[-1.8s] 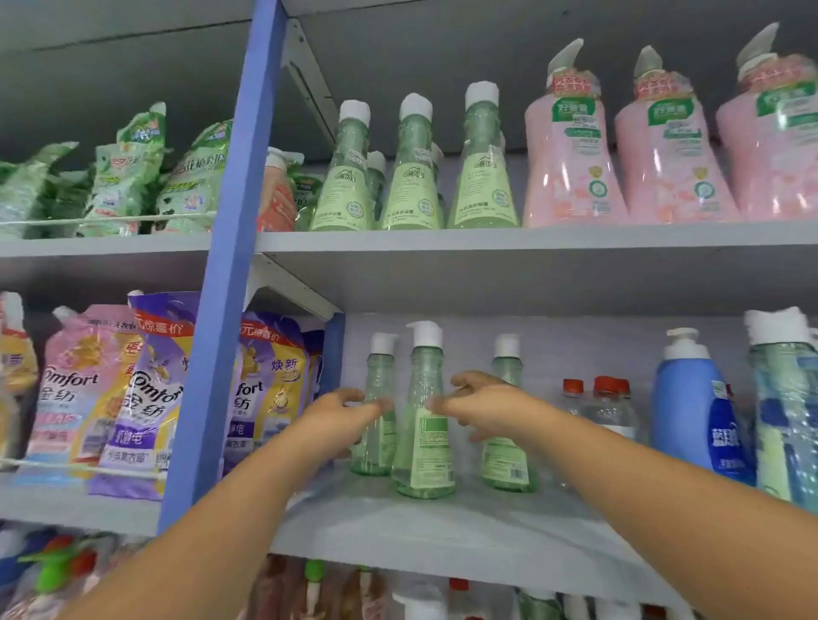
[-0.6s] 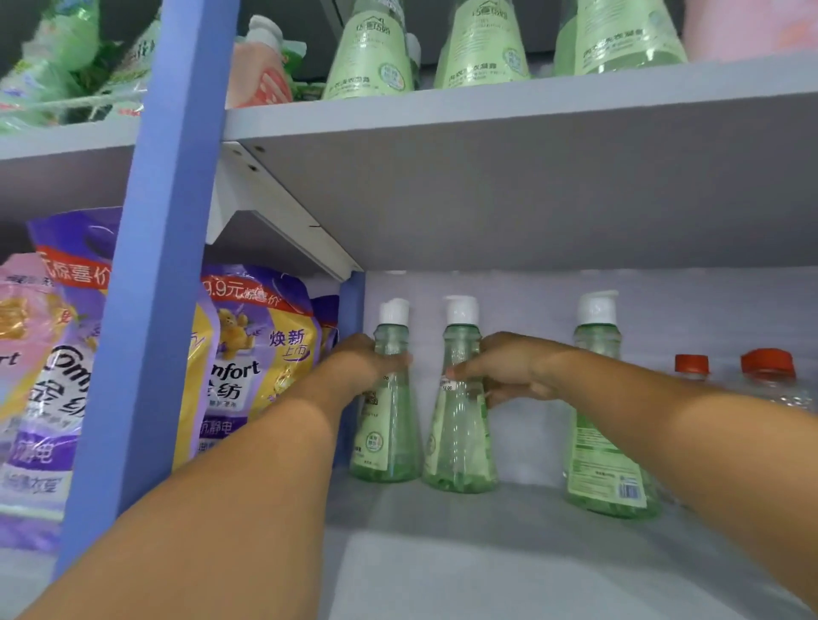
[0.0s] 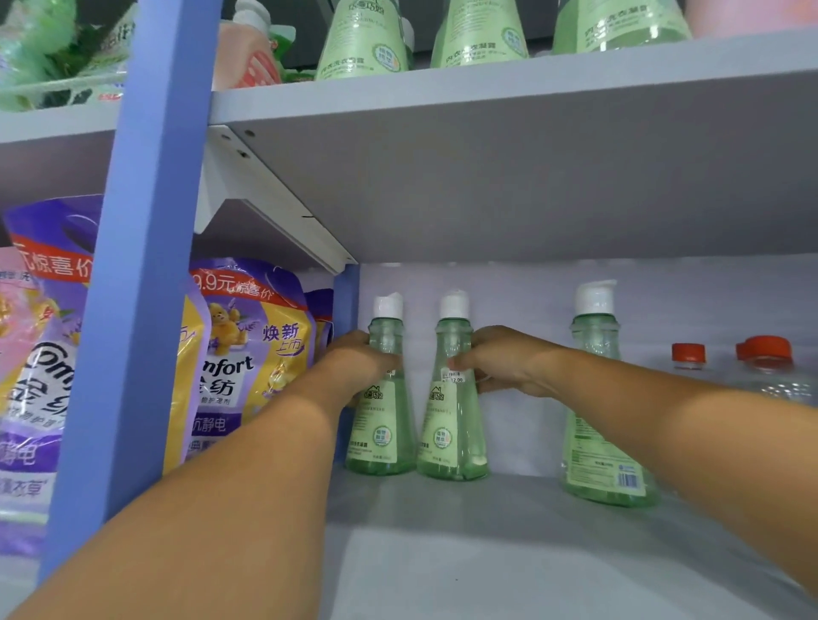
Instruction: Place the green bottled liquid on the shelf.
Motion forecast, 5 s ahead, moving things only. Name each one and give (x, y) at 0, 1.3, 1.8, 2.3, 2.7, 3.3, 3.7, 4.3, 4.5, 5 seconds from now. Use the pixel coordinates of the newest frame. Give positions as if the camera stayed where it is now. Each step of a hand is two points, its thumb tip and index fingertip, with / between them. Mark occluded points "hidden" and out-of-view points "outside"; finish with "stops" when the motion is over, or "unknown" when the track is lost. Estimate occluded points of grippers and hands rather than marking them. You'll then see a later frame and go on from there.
green pump bottle: (382, 396) (383, 390) (383, 390) (383, 390) (383, 390) (382, 394) (397, 375) stops
green pump bottle: (605, 409) (605, 409) (527, 402) stops
left hand: (402, 361)/(382, 350) (470, 377)/(424, 343) (465, 392)/(438, 366) (461, 398)/(439, 368) (464, 395)/(437, 363) (399, 383)/(374, 377) (638, 320)/(588, 314) outside outside outside
right hand: (444, 364)/(447, 361) (596, 368)/(622, 375) (498, 372)/(503, 379) (513, 380)/(515, 379) (499, 376)/(520, 371) (515, 417)/(528, 403) (810, 338)/(806, 312) outside outside outside

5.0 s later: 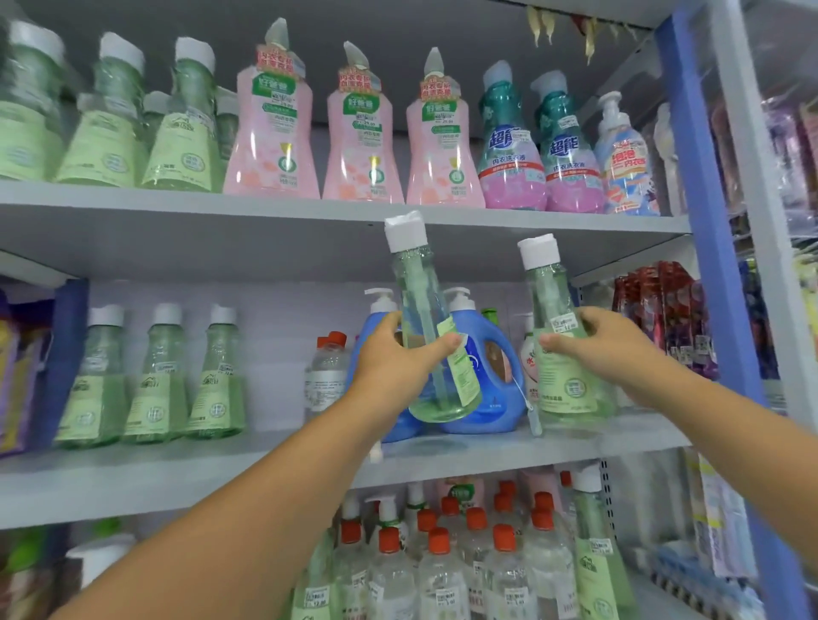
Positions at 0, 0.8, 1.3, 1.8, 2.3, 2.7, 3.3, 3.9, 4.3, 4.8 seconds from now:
green pump bottle: (432, 332) (33, 390) (73, 390) (76, 389) (56, 389) (63, 388) stops
green pump bottle: (560, 343) (167, 384) (147, 385) (144, 385) (126, 384) (138, 383) stops
left hand: (458, 339)/(430, 324) (54, 383)/(14, 365) (72, 385)/(29, 378) (90, 403)/(37, 388) (77, 414)/(14, 401) (76, 420)/(20, 398) (76, 428)/(23, 396) (70, 423)/(30, 404) (71, 421)/(26, 404) (72, 420)/(33, 405)
right hand: (536, 336)/(549, 326) (122, 375)/(161, 368) (114, 387)/(145, 386) (119, 362)/(136, 372) (108, 371)/(118, 370) (109, 379)/(133, 364) (92, 373)/(140, 364) (108, 364)/(128, 365) (101, 381)/(131, 374) (107, 409)/(129, 393)

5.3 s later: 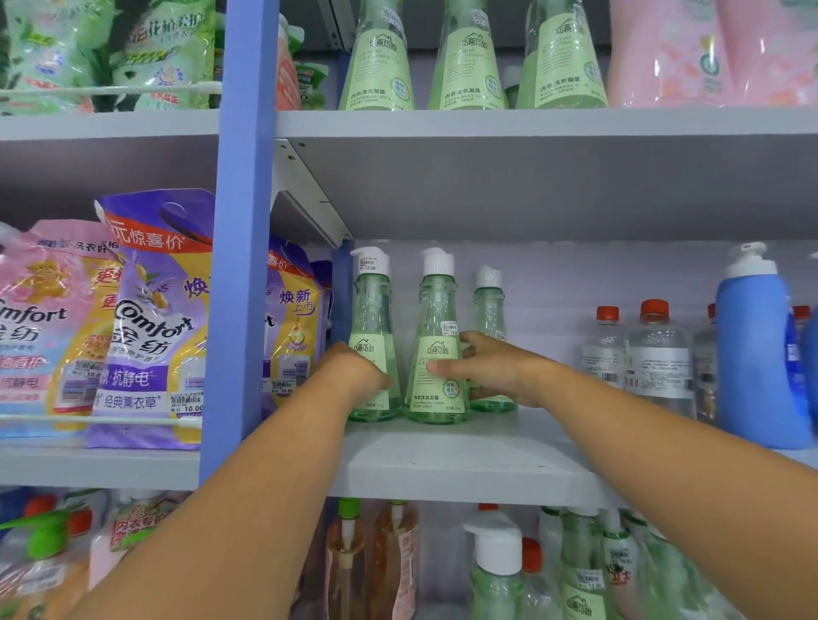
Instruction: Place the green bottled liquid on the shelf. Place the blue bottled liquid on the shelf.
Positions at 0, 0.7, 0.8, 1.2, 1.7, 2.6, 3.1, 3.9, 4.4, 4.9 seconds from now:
blue pump detergent bottle: (760, 355) (760, 355) (760, 355) (763, 358) (804, 359) hidden outside outside outside outside
blue pump detergent bottle: outside outside outside (807, 362) outside outside outside outside outside outside
left hand: (391, 377)/(348, 360) (766, 297)/(688, 296) outside/(737, 311) outside/(731, 343) outside/(770, 345) unknown
right hand: (424, 366)/(440, 347) outside outside outside outside unknown

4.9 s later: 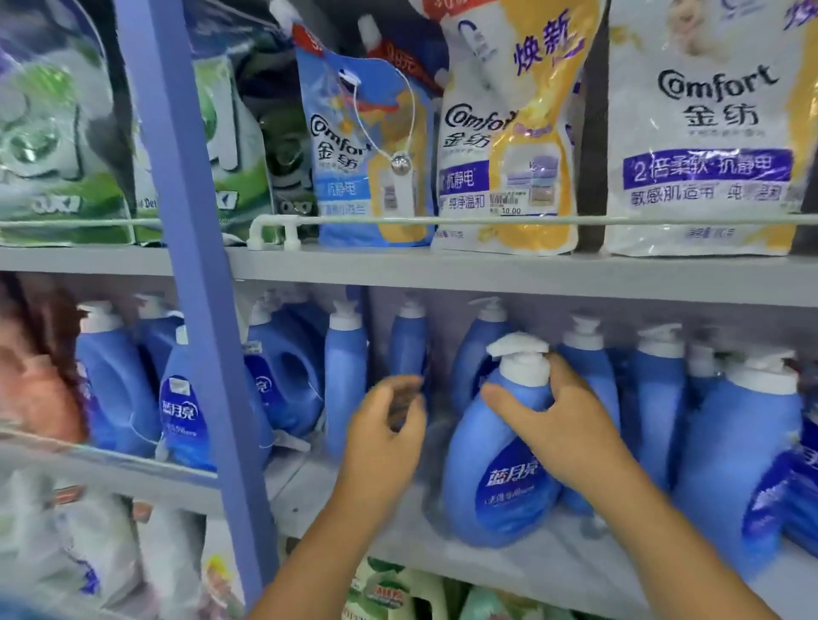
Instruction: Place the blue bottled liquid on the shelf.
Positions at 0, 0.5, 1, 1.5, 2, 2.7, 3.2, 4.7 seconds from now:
blue pump detergent bottle: (505, 454) (510, 443) (565, 455) (564, 453) (548, 446) (517, 432) (419, 417) (372, 383)
blue pump detergent bottle: (345, 381) (341, 359) (466, 416) (439, 377) (439, 377) (439, 377) (365, 365) (408, 342)
blue pump detergent bottle: (408, 352) (408, 352) (408, 352) (395, 362) (421, 358) (408, 350) hidden (423, 326)
left hand: (414, 403)/(417, 383) (374, 385)/(337, 347) (461, 422)/(459, 403) (397, 367)/(382, 345) (405, 359)/(383, 328) (410, 328)/(390, 315) (376, 390)/(360, 358) (376, 408)/(336, 364)
right hand: (486, 387)/(509, 364) (495, 364)/(512, 360) (552, 374)/(560, 368) (552, 376)/(563, 366) (543, 372)/(549, 359) (511, 360)/(517, 350) (404, 347)/(420, 346) (457, 338)/(510, 314)

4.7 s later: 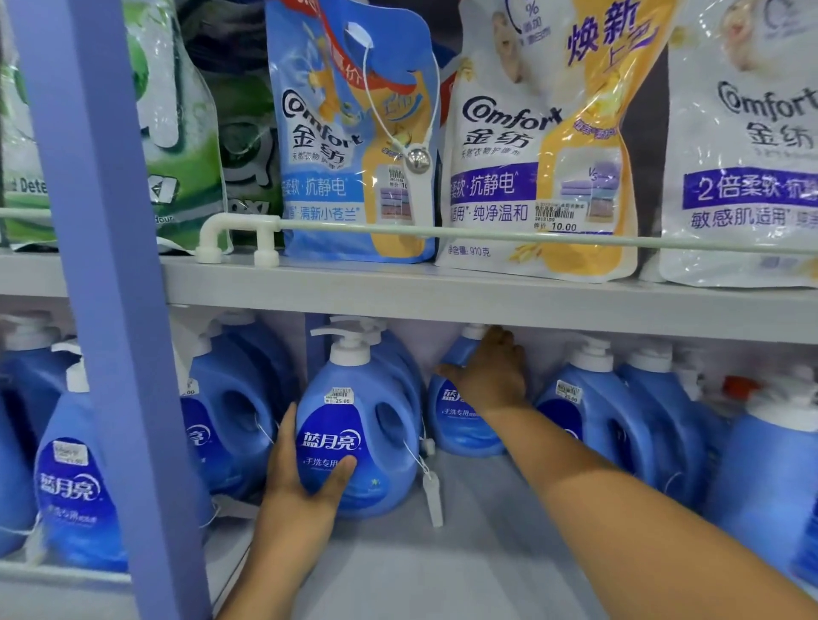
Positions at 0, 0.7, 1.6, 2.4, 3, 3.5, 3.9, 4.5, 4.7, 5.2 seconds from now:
blue pump detergent bottle: (764, 479) (764, 479) (764, 479) (764, 479) (764, 479) (676, 540) (384, 523) (352, 474) stops
blue pump detergent bottle: hidden outside outside outside outside outside (579, 533) (505, 485) stops
blue pump detergent bottle: (355, 431) (363, 431) (374, 407) stops
blue pump detergent bottle: (594, 419) (578, 440) (455, 371) stops
blue pump detergent bottle: (667, 422) (667, 422) (667, 422) (563, 480) (472, 413) stops
left hand: (353, 457)/(303, 406) (374, 468)/(298, 404) (358, 470)/(294, 411) (568, 503)/(528, 415) (550, 473)/(519, 420) (699, 586)/(634, 495) (373, 581)/(339, 491) (370, 518)/(292, 429) (334, 482)/(293, 438) (323, 467)/(303, 442)
right hand: (437, 365)/(491, 336) (550, 386)/(580, 383) (523, 372)/(546, 348) (555, 437)/(550, 383) outside outside (592, 550)/(589, 459) (500, 529)/(546, 447) (509, 524)/(545, 443) (533, 356)/(503, 375)

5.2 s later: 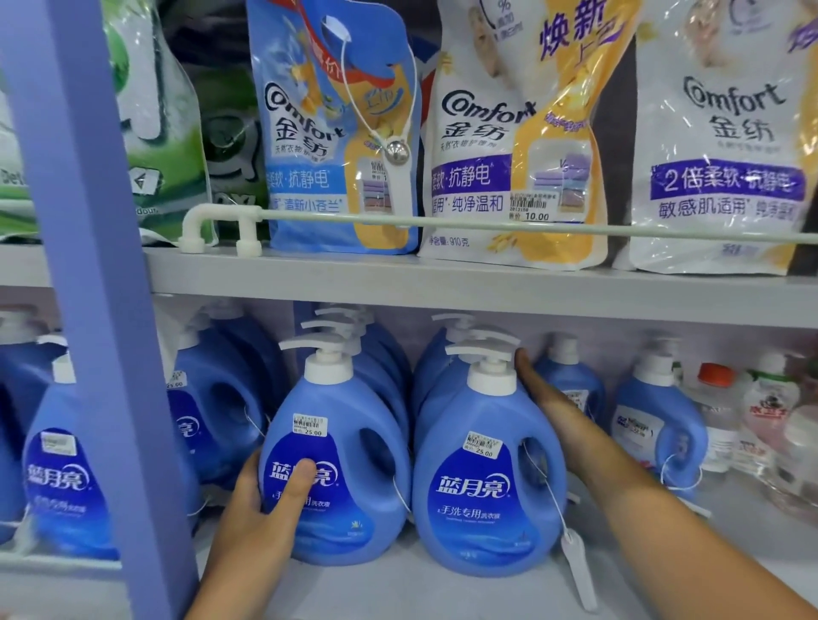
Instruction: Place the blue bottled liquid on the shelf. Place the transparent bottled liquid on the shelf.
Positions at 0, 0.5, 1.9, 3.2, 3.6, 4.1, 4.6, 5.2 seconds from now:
blue pump detergent bottle: (335, 463) (335, 465) (327, 457) (368, 465) stops
small blue capped bottle: (656, 424) (656, 424) (656, 424) (639, 474) (631, 487) (635, 481) (644, 486) (629, 486)
small blue capped bottle: (569, 384) (569, 384) (569, 384) (569, 384) (575, 378) (619, 408) (617, 412) (635, 423)
left hand: (309, 455)/(290, 431) (313, 457)/(294, 434) (270, 444)/(268, 427) (674, 484)/(630, 429) (655, 497)/(629, 436) (657, 484)/(615, 424) (667, 489)/(631, 428) (791, 421)/(725, 391)
right hand: (516, 346)/(487, 365) (510, 363)/(492, 382) (533, 385)/(498, 406) (672, 427)/(646, 420) (566, 377)/(567, 366) (625, 406)/(641, 411) (649, 408)/(627, 412) (786, 427)/outside

